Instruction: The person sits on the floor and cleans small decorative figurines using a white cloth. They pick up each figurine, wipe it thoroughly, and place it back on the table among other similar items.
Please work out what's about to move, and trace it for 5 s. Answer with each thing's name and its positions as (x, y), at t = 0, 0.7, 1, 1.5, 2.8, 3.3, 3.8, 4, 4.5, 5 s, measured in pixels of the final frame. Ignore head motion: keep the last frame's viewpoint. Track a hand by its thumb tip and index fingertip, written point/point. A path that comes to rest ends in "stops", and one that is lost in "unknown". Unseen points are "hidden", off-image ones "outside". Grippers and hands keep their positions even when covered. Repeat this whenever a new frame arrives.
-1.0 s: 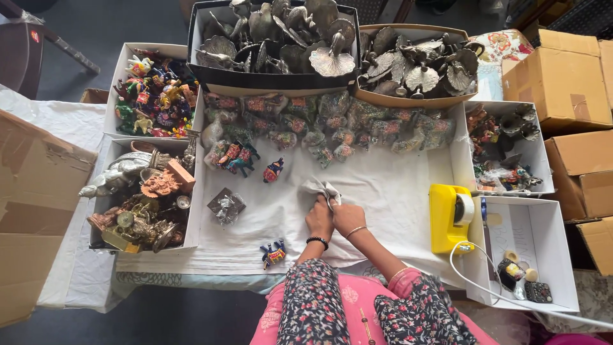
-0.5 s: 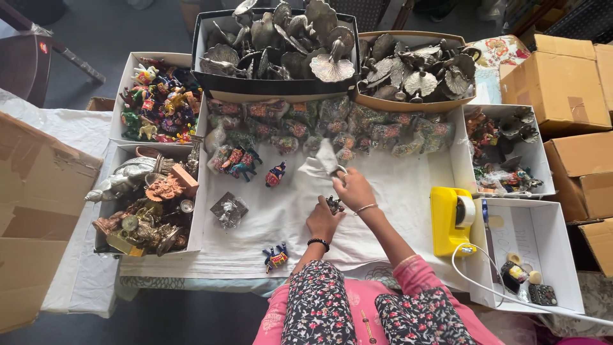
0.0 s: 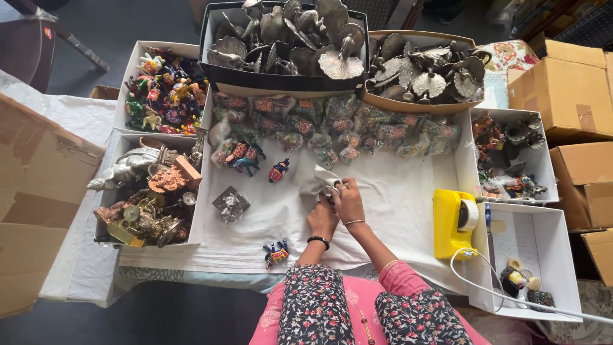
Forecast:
white cleaning cloth: (320, 182) (315, 183) (319, 184) (328, 198) (328, 189) (317, 192) (322, 188) (314, 159) (317, 193) (308, 158)
left hand: (334, 204)/(324, 199) (333, 201)/(324, 199) (329, 206)/(324, 200) (336, 206)/(331, 204) (340, 205)/(323, 196) (328, 210)/(330, 213) (336, 201)/(322, 200) (338, 205)/(318, 199) (328, 206)/(325, 204) (339, 204)/(316, 197)
right hand: (332, 190)/(336, 185) (334, 196)/(332, 183) (331, 199)/(329, 193) (344, 206)/(343, 205) (344, 201)/(334, 190) (336, 207)/(324, 192) (341, 198)/(330, 189) (336, 182)/(328, 168) (337, 207)/(327, 194) (331, 184)/(323, 168)

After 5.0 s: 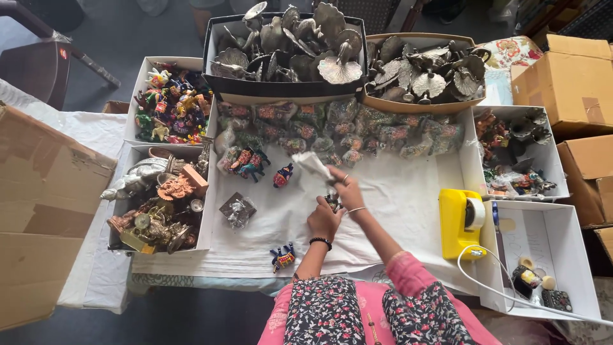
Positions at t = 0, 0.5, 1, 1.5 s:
white cleaning cloth: (312, 165) (318, 196) (329, 204) (314, 194)
left hand: (345, 210)/(322, 203) (333, 212)/(329, 210) (341, 207)/(330, 208) (332, 209)/(323, 205)
right hand: (336, 190)/(328, 174) (337, 208)/(329, 196) (347, 209)/(344, 208) (329, 200)/(330, 198)

